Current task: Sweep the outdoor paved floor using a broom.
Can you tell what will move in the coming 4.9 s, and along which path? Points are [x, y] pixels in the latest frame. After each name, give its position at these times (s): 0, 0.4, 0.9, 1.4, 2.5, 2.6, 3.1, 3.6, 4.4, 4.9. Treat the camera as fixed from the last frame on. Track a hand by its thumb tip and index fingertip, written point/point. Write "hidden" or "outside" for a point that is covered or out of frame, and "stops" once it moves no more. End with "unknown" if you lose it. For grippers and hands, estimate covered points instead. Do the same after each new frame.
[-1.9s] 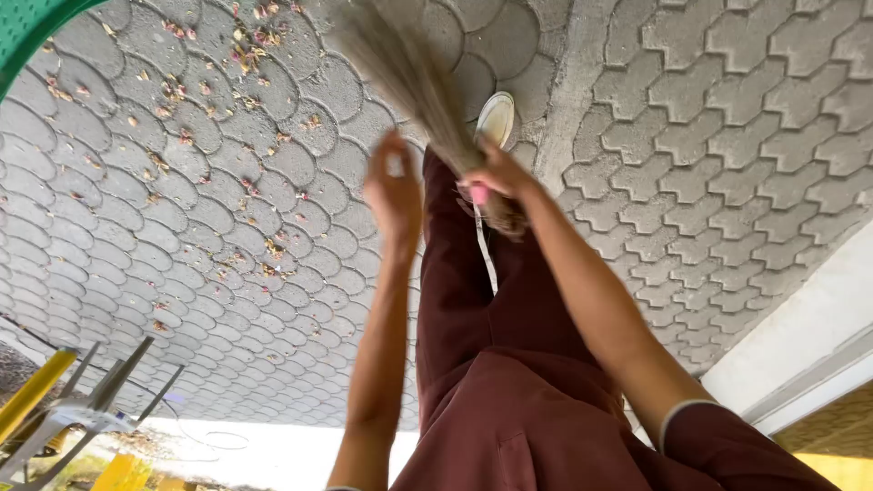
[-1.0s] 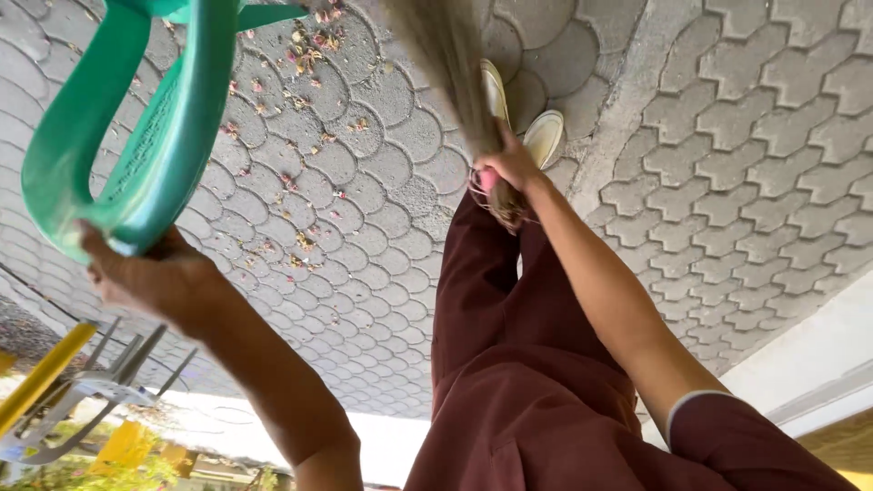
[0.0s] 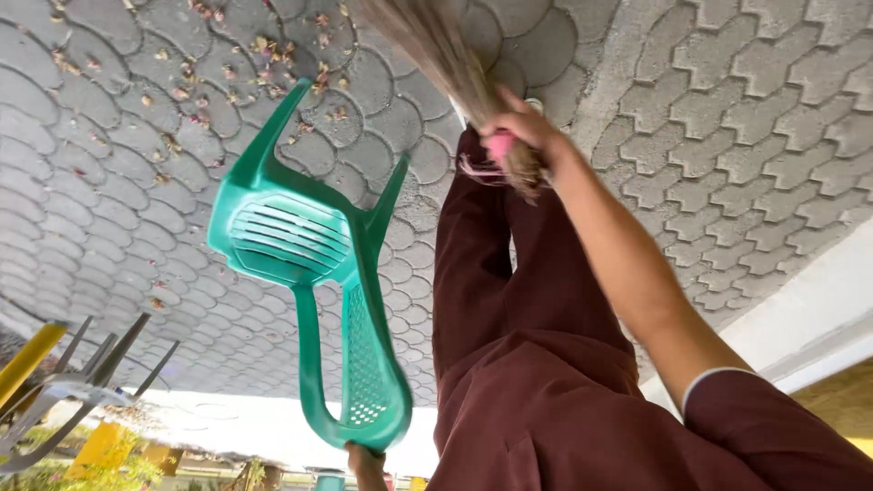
stick broom with pink band: [453, 68] [544, 37] outside outside outside outside outside outside outside outside
teal plastic chair: [311, 259] [295, 246] stops
left hand: [328, 466]/[325, 473] [300, 285]/[294, 273] [611, 44]/[595, 34] [502, 12]/[463, 17] outside outside outside outside outside outside
right hand: [486, 134]/[487, 83] [525, 41]/[524, 41] [600, 34]/outside [450, 13]/outside outside outside outside outside outside outside

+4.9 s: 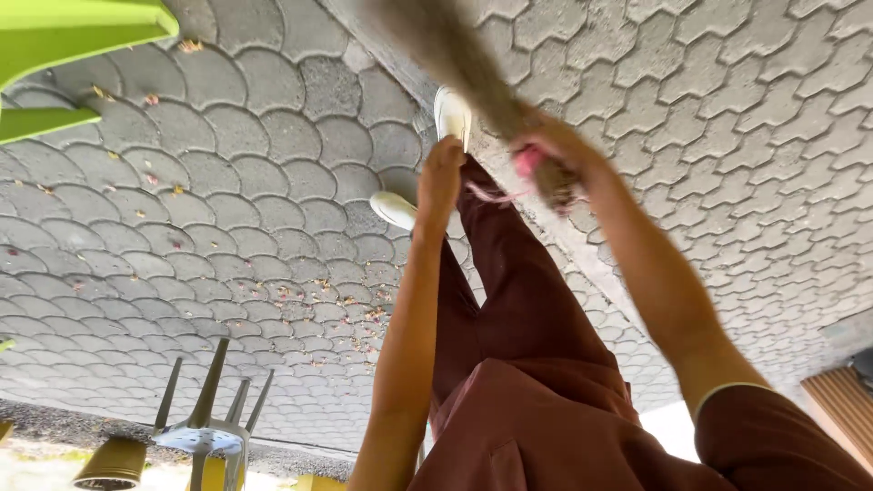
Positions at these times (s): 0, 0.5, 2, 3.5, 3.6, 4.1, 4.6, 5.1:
stick broom with pink band: [475, 79] [428, 38] outside outside outside outside [54, 205] [280, 280]
lime green plastic armchair: [55, 41] [55, 41] [55, 41] [55, 41] [55, 41] outside [71, 278] [396, 350]
left hand: [455, 143]/[457, 140] [412, 125]/[410, 127] outside outside outside outside [139, 371]/[137, 380] [454, 432]/[464, 432]
right hand: [489, 150]/[500, 99] [441, 114]/[454, 66] [244, 69]/[243, 19] outside outside [102, 24]/[104, 2] [27, 199]/[52, 202] [282, 282]/[296, 267]

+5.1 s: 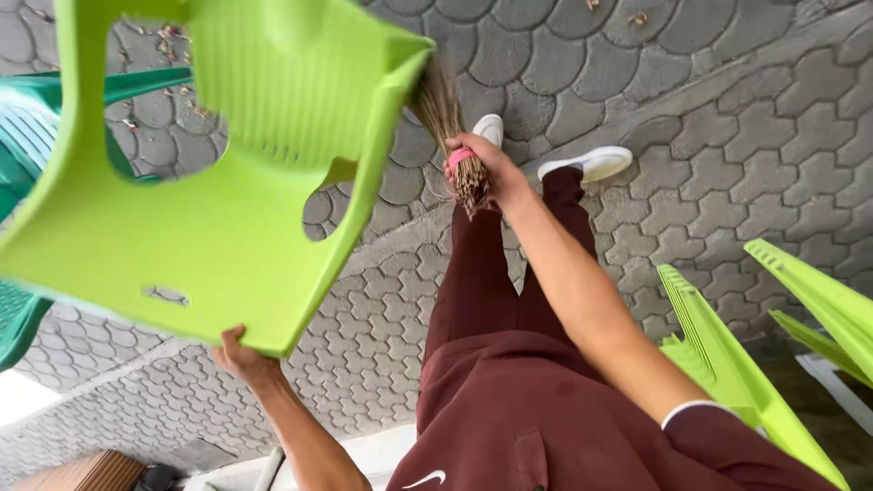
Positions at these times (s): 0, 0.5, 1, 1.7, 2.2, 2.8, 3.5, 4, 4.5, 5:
stick broom with pink band: [447, 125] [661, 129] [604, 69] [674, 71] [683, 19] [738, 19] [844, 23] outside [850, 147] [838, 215]
lime green plastic armchair: [245, 170] [235, 202] [256, 155] stops
left hand: [242, 321]/[227, 323] [256, 363]/[258, 365] [404, 170]/[413, 155] [693, 127]/[672, 130] [646, 70]/[637, 69] [731, 24]/[718, 47] [812, 44]/[782, 71] [850, 136]/[813, 135] outside outside
right hand: [454, 139]/[457, 148] [624, 171]/[648, 159] [604, 104]/[596, 86] [646, 100]/[648, 97] [640, 50]/[630, 45] [689, 29]/[681, 32] [806, 28]/[795, 31] outside [838, 135]/[834, 145] [830, 204]/[819, 216]

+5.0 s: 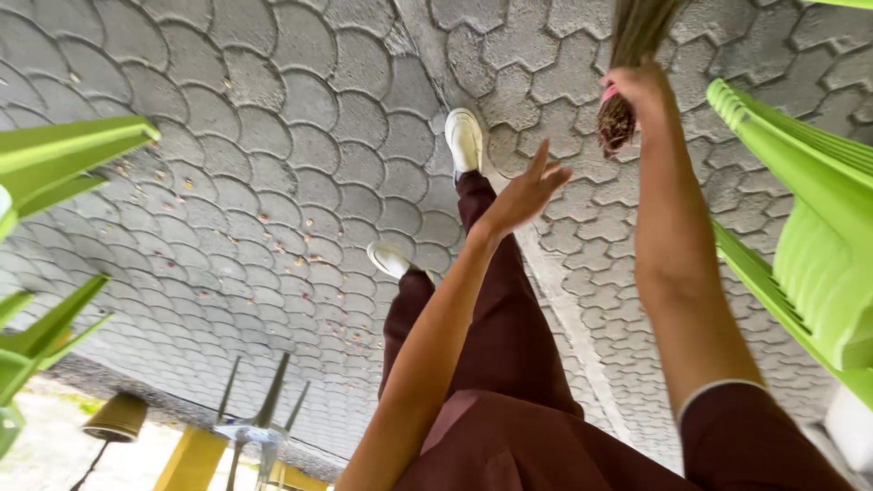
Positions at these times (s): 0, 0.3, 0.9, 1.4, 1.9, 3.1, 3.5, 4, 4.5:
stick broom with pink band: [636, 41] [514, 79] [430, 56] [313, 48] [253, 89] [203, 4] outside outside outside
left hand: [567, 171]/[544, 138] [435, 171]/[431, 167] [385, 163]/[377, 163] [303, 196]/[324, 193] [263, 146]/[269, 127] [175, 53]/[210, 74] outside outside outside
right hand: [600, 88]/[636, 52] [489, 129]/[524, 80] [420, 95]/[427, 82] [308, 90]/[331, 53] [275, 129]/[295, 84] [221, 47]/outside outside outside outside

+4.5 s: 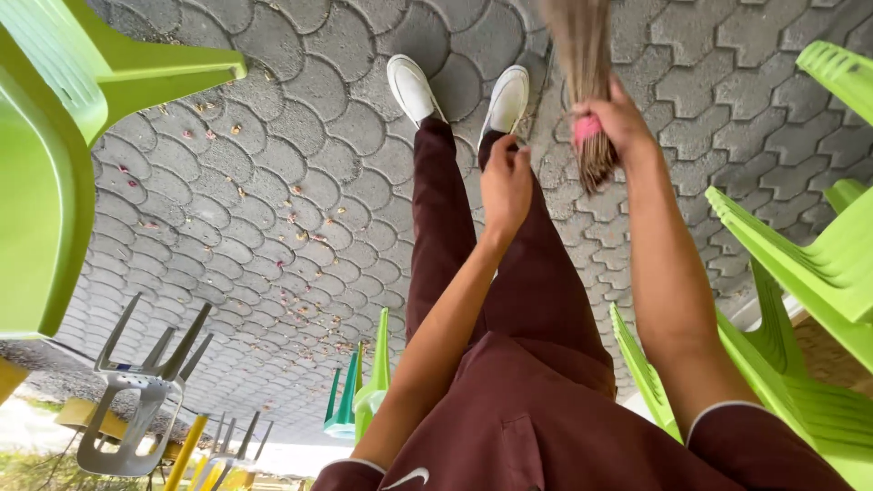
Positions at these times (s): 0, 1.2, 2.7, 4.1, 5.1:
stick broom with pink band: [587, 71] [421, 60] outside outside outside
left hand: [522, 151]/[513, 138] [403, 134]/[405, 120] outside outside outside
right hand: [569, 105]/[585, 54] [390, 110]/[416, 96] outside outside outside

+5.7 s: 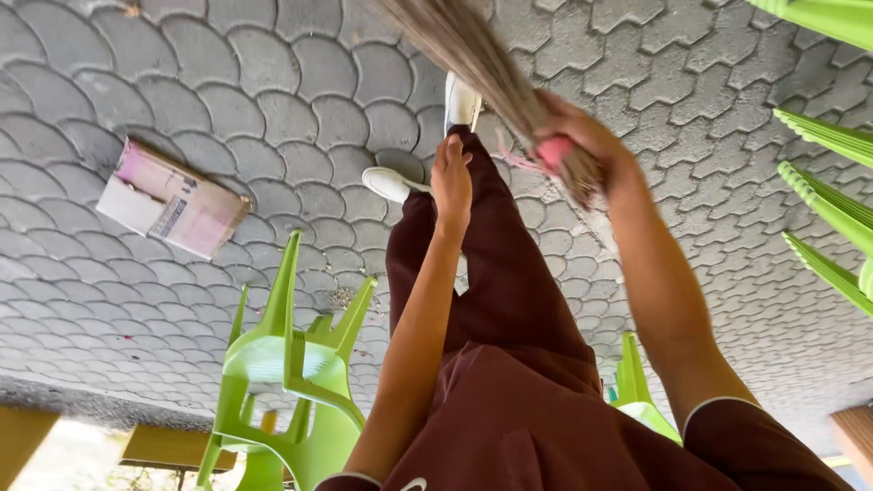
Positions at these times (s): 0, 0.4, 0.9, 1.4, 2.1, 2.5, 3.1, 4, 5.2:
stick broom with pink band: [494, 79] [623, 10] [465, 39] [336, 156] [272, 86] outside [147, 7] [46, 139] outside
left hand: [456, 141]/[461, 136] [507, 107]/[511, 104] [485, 116]/[475, 108] [356, 218]/[364, 205] [281, 190]/[316, 180] [215, 110]/[235, 104] [170, 96]/[214, 98] [59, 149]/[108, 159] outside
right hand: [525, 135]/[534, 90] [605, 17]/outside [467, 116]/[478, 57] [365, 206]/[378, 155] [288, 121]/[290, 69] outside [195, 61]/[194, 22] [90, 141]/[109, 109] outside

